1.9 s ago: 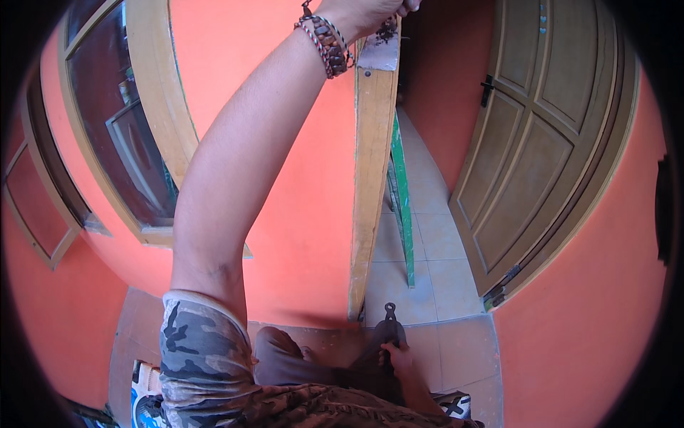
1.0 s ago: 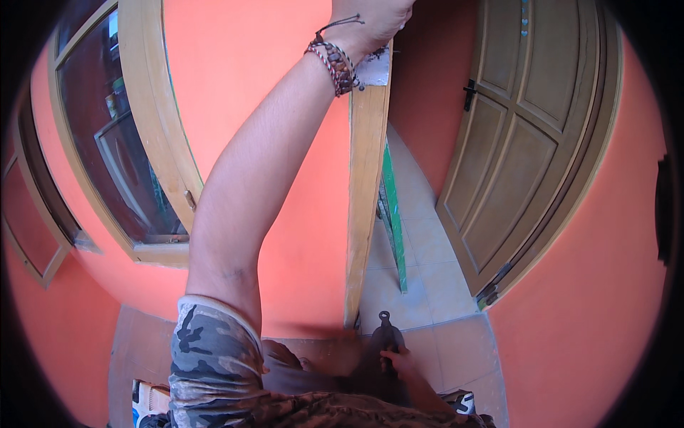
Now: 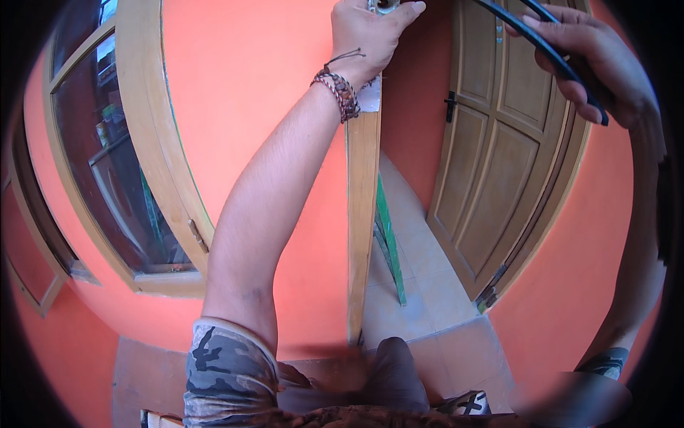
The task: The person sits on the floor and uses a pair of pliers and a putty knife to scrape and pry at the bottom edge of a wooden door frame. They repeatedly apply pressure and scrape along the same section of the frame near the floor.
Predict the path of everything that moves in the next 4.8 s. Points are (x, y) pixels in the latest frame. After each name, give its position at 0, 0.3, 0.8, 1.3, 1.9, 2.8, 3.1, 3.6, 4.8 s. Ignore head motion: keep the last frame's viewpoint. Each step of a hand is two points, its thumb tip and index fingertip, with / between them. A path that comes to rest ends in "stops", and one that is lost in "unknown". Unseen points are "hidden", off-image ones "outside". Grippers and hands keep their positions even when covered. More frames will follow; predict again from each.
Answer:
black long-handled pincer pliers: (529, 32) (561, 68) (280, 411) outside stops
putty knife with white-stained blade: (384, 5) (231, 267) outside outside outside outside outside outside outside
left hand: outside/(399, 3) outside (199, 422)/(191, 421) outside outside outside outside stops
right hand: (524, 23)/(513, 35) (532, 38)/(522, 41) (319, 398)/(314, 391) outside outside outside outside outside outside

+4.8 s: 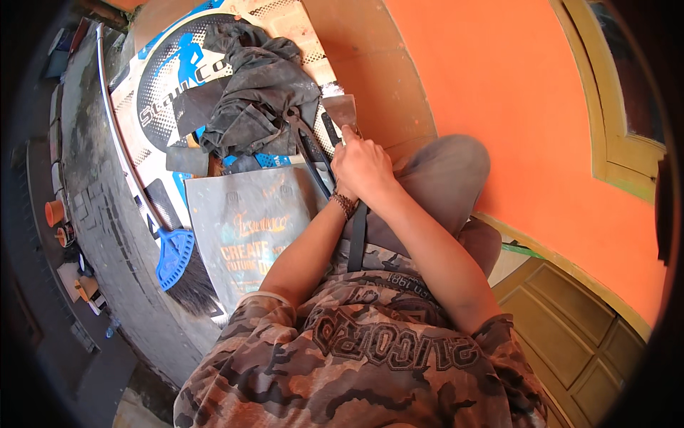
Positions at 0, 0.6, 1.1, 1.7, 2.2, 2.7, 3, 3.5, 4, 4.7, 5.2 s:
wide scraper with rusty blade: (344, 121) (345, 132) (347, 126) (355, 129) (346, 115) (345, 123) (345, 118) (350, 129) (355, 138) (340, 114) (342, 123)
left hand: (361, 148)/(369, 151) (353, 143)/(360, 147) (356, 143)/(360, 148) (349, 143)/(353, 144) (350, 153)/(352, 155) (346, 146)/(354, 153) (349, 147)/(358, 150) (356, 145)/(356, 146) (350, 143)/(352, 145) (346, 149)/(356, 152) (359, 150)/(364, 149)
right hand: (347, 150)/(352, 141) (347, 154)/(350, 142) (347, 149)/(354, 138) (355, 155)/(355, 137) (349, 154)/(353, 130) (348, 176)/(354, 150) (344, 157)/(351, 138) (351, 157)/(354, 137) (354, 161)/(357, 141) (342, 150)/(346, 135) (343, 155)/(348, 136)

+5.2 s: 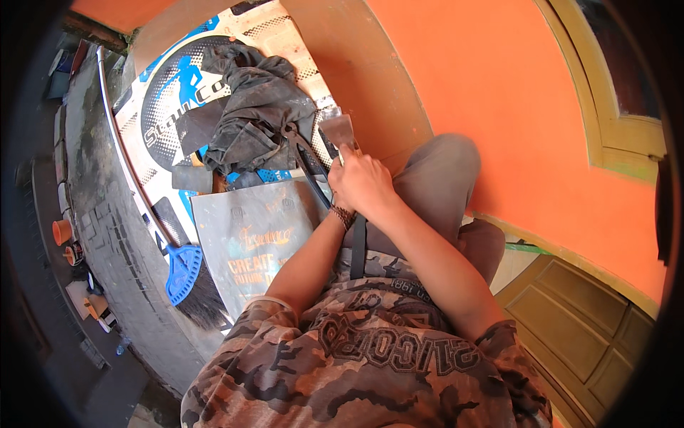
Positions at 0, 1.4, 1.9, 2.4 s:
putty knife with white-stained blade: (328, 110) (331, 135) (330, 130) (329, 127)
wide scraper with rusty blade: (341, 139) (359, 160) (345, 163) (342, 156)
left hand: (361, 166)/(366, 164) (352, 162)/(339, 162) (351, 159)/(358, 159) (347, 162)/(352, 164)
right hand: (344, 170)/(348, 151) (369, 186)/(368, 165) (347, 187)/(349, 169) (345, 186)/(348, 176)

